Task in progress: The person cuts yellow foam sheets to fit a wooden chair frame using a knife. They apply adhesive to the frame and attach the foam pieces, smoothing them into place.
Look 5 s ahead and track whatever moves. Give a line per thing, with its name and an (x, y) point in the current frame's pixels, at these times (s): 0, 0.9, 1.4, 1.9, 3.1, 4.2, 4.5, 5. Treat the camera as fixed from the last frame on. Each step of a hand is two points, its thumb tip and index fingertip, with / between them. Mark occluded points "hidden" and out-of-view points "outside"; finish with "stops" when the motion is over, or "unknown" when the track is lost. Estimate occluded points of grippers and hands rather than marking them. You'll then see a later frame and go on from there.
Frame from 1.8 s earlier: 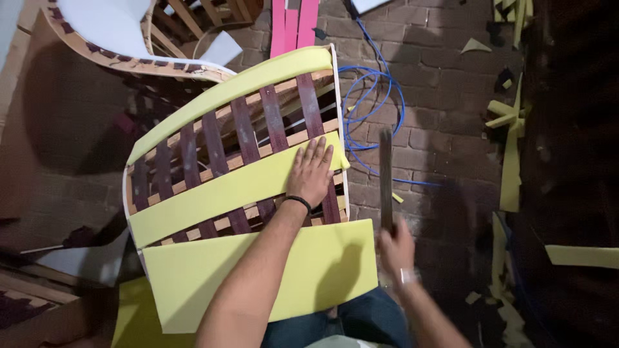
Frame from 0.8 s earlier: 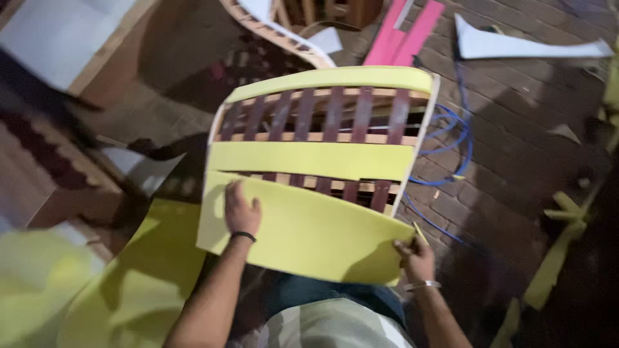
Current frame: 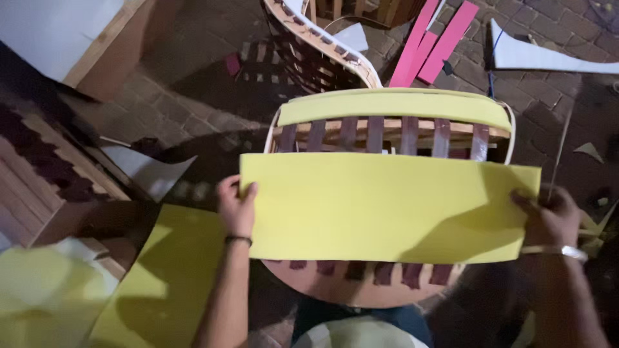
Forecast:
long steel knife: (560, 155) (568, 86) (548, 88) (539, 94) (468, 90) (328, 144) (357, 142) (417, 142)
yellow foam sheet: (387, 208) (382, 165) (385, 167) (392, 161) (389, 157) (388, 155) (388, 158) (379, 160)
left hand: (256, 184)/(242, 177) (301, 152)/(277, 135) (363, 162)/(346, 135) (380, 154)/(366, 127) (328, 141)/(312, 119) (283, 156)/(272, 157) (281, 158)/(270, 156) (276, 163)/(262, 157)
right hand: (520, 196)/(533, 192) (499, 138)/(514, 138) (495, 131)/(509, 137) (498, 133)/(511, 140) (468, 135)/(467, 128) (364, 140)/(359, 140) (398, 139)/(393, 142) (459, 145)/(455, 143)

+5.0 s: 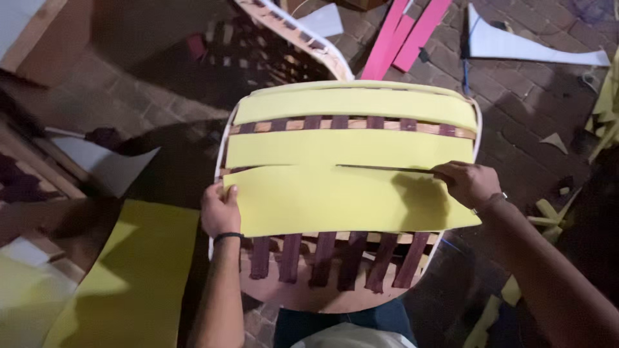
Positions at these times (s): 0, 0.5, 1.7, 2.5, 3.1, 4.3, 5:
long steel knife: (389, 168) (455, 173) (448, 150) (443, 168) (430, 202) (511, 153) (367, 121)
yellow foam sheet: (348, 189) (332, 236) stops
left hand: (235, 189)/(220, 182) (333, 179)/(309, 152) (369, 197)/(364, 177) (426, 163)/(437, 143) (428, 160)/(438, 139) (428, 161)/(434, 138) (272, 147)/(257, 125)
right hand: (432, 175)/(428, 172) (496, 187)/(494, 180) (443, 180)/(443, 179) (424, 203)/(437, 183) (411, 244)/(427, 223) (478, 197)/(477, 184) (374, 160)/(388, 137)

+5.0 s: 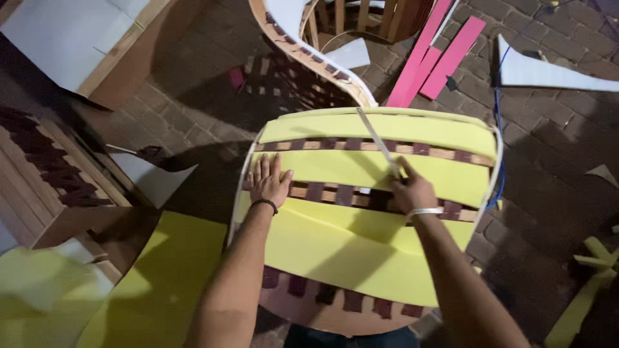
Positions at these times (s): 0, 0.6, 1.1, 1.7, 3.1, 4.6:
long steel knife: (378, 143) (373, 207) (356, 229) (353, 217) (378, 238) (384, 250)
yellow foam sheet: (348, 263) (344, 251) (341, 289) (351, 276) (342, 295) (344, 304)
left hand: (290, 172)/(276, 153) (264, 232)/(251, 221) (256, 258)/(247, 252) (251, 243)/(244, 239) (243, 260)/(238, 252) (336, 300)/(316, 255)
right hand: (387, 180)/(401, 157) (381, 245)/(393, 235) (380, 269)/(392, 265) (368, 259)/(383, 255) (394, 278)/(405, 270) (396, 293)/(406, 285)

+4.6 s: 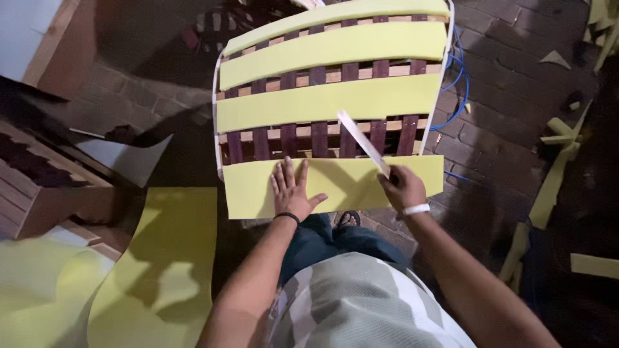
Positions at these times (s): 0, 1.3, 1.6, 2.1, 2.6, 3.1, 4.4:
long steel knife: (365, 143) (479, 206) (480, 207) (470, 202) (466, 195) (459, 196) (435, 200)
yellow foam sheet: (334, 186) (385, 195) (380, 190) (371, 190) (369, 185) (359, 190) (339, 197)
left hand: (326, 195)/(303, 158) (328, 224)/(341, 207) (323, 219)/(341, 206) (303, 221)/(321, 193) (320, 221)/(319, 190) (323, 211)/(318, 179) (285, 195)/(260, 169)
right hand: (379, 177)/(388, 171) (427, 198)/(427, 196) (424, 197)/(424, 198) (415, 197)/(421, 202) (413, 196)/(418, 203) (401, 201)/(408, 206) (383, 205)/(387, 210)

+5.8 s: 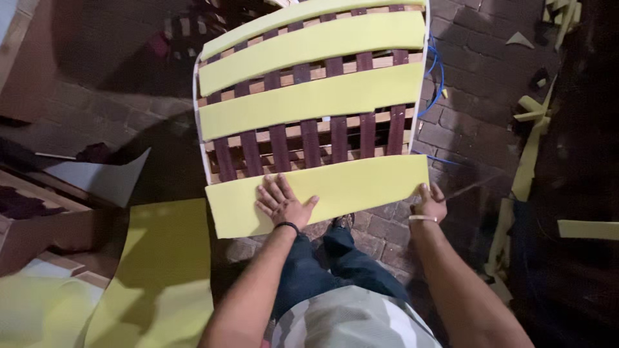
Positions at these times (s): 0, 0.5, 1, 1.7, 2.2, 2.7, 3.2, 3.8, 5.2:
long steel knife: (469, 189) (429, 153) (434, 132) (354, 178) (363, 182) (442, 284) outside outside hidden
yellow foam sheet: (321, 193) (319, 192) (318, 190) (328, 190) (311, 194) (336, 228) outside outside outside
left hand: (316, 198)/(277, 174) (316, 195)/(277, 171) (317, 195)/(279, 172) (311, 213)/(291, 173) (281, 210)/(279, 172) (314, 233)/(324, 224) outside outside outside
right hand: (422, 186)/(428, 186) (403, 164)/(417, 163) (409, 151)/(419, 152) (351, 181)/(350, 168) (353, 200)/(350, 193) (408, 305)/(423, 304) outside outside outside

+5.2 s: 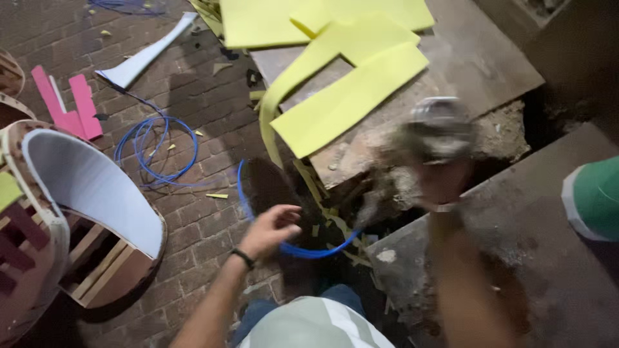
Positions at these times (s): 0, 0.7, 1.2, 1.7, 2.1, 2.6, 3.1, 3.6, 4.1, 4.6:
metal adhesive spray gun with blue hose: (435, 143) (90, 224) (98, 183) (102, 186) (82, 201) (64, 229) (103, 216) (112, 200) (123, 183) (76, 221)
left hand: (297, 231)/(297, 211) (175, 293)/(171, 282) (140, 322)/(136, 314) (118, 310)/(116, 304) (104, 309)/(106, 303) (97, 316)/(99, 311) (107, 312)/(111, 307) (112, 312)/(115, 304) (113, 313)/(117, 305) (89, 323)/(94, 315)
right hand: (380, 168)/(420, 148) (101, 288)/(103, 254) (121, 226)/(121, 214) (119, 227)/(121, 218) (92, 245)/(95, 235) (90, 272)/(91, 257) (114, 264)/(120, 251) (122, 248)/(124, 224) (128, 234)/(131, 211) (89, 271)/(94, 266)

